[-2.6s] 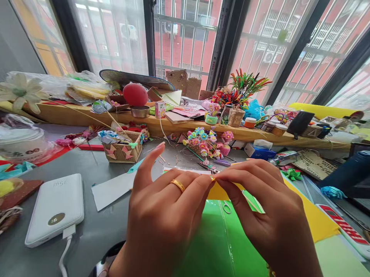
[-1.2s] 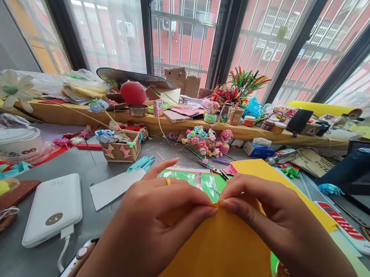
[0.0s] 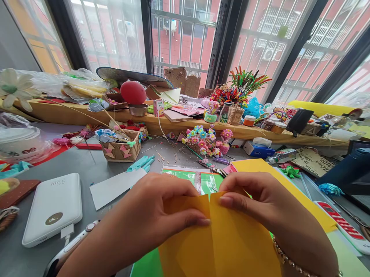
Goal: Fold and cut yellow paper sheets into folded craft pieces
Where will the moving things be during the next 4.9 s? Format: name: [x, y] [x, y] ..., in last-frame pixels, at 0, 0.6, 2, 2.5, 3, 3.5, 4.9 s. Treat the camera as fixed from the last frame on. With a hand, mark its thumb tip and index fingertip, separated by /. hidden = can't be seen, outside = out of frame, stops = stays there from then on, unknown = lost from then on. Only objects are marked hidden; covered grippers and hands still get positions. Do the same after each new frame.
yellow paper sheet: [221, 239] [221, 238] [208, 206] [209, 208] [211, 205] [216, 171] [223, 183]
left hand: [207, 216]/[199, 215] [205, 217]/[198, 216] [185, 189]/[186, 178] [187, 203]/[183, 204] [179, 198]/[179, 199] [173, 150]/[177, 147] [174, 144]/[170, 141]
right hand: [218, 198]/[221, 208] [218, 197]/[222, 207] [226, 167]/[220, 161] [231, 170]/[224, 165] [231, 163]/[225, 159] [246, 147]/[245, 144] [241, 149]/[236, 150]

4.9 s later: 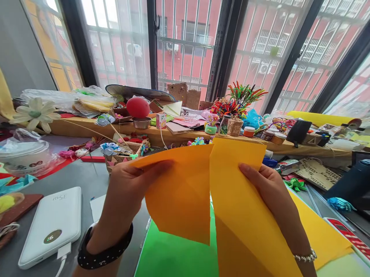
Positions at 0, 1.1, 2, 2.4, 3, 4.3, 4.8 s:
yellow paper sheet: [223, 200] [214, 197] [219, 201] stops
left hand: [175, 161]/[172, 159] [173, 161]/[174, 158] [183, 165]/[177, 159] [182, 165]/[176, 161] [183, 165]/[180, 163] stops

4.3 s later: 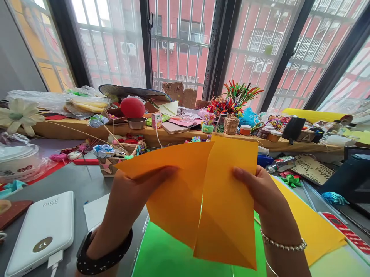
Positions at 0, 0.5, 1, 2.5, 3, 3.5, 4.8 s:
yellow paper sheet: [213, 199] [213, 198] [217, 198] [220, 199] [253, 217] [218, 168] [210, 188]
left hand: [176, 167]/[172, 164] [176, 168]/[174, 165] [176, 168]/[178, 169] unknown
right hand: [232, 168]/[229, 166] [233, 166]/[226, 165] [231, 165]/[225, 164] [248, 174]/[241, 174] [257, 188]/[235, 191] unknown

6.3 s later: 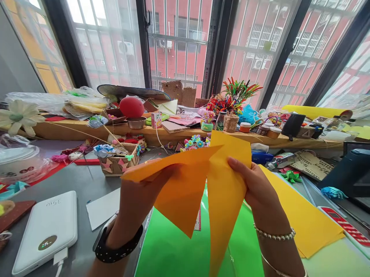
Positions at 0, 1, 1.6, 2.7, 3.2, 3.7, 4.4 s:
yellow paper sheet: [217, 185] [219, 189] [219, 189] [228, 186] [224, 167] [228, 162] [188, 164]
yellow paper half sheet: hidden hidden hidden [172, 183] [166, 210] [166, 215] [166, 215]
left hand: [175, 165]/[175, 163] [175, 164]/[174, 161] [176, 164]/[175, 165] [176, 166]/[170, 161] [177, 183]/[175, 179] [195, 178]/[194, 181] [180, 161]/[182, 155]
right hand: [227, 160]/[223, 159] [221, 163]/[218, 162] [219, 163]/[216, 162] [228, 158]/[224, 158] [234, 153]/[233, 151] [239, 152]/[241, 144] [200, 179]/[196, 151]

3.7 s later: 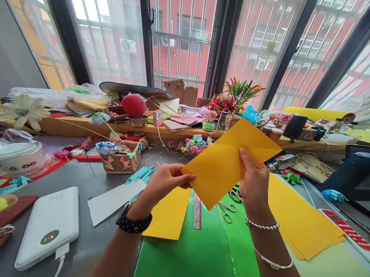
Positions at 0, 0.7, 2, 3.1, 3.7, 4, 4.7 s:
yellow paper sheet: [230, 162] [191, 163] [210, 179] [208, 185] [204, 208] [206, 213] [208, 220]
left hand: [197, 177]/[196, 179] [183, 159]/[185, 154] [196, 171]/[199, 166] [191, 177]/[192, 179] [195, 183]/[200, 185] [197, 186]/[202, 188] [201, 182]/[205, 184]
right hand: [241, 152]/[243, 144] [202, 178]/[199, 150] [211, 166]/[214, 163] [217, 166]/[217, 167] [208, 174]/[209, 176] [207, 174]/[208, 181] [202, 183]/[202, 189]

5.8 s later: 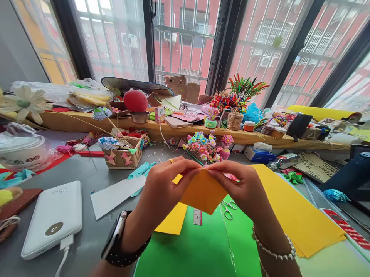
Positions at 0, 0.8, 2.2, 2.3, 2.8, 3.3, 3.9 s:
yellow paper sheet: [203, 191] [195, 196] [213, 180] [213, 180] [209, 190] [214, 195] [211, 198]
left hand: [196, 171]/[200, 171] [190, 166]/[193, 168] [195, 166]/[195, 172] [195, 166]/[195, 171] [196, 171]/[197, 173] [197, 177]/[199, 181] [199, 183]/[199, 190]
right hand: [211, 173]/[205, 171] [210, 178]/[208, 172] [219, 160]/[217, 165] [218, 161]/[217, 166] [210, 171]/[209, 175] [218, 171]/[214, 176] [215, 170]/[213, 174]

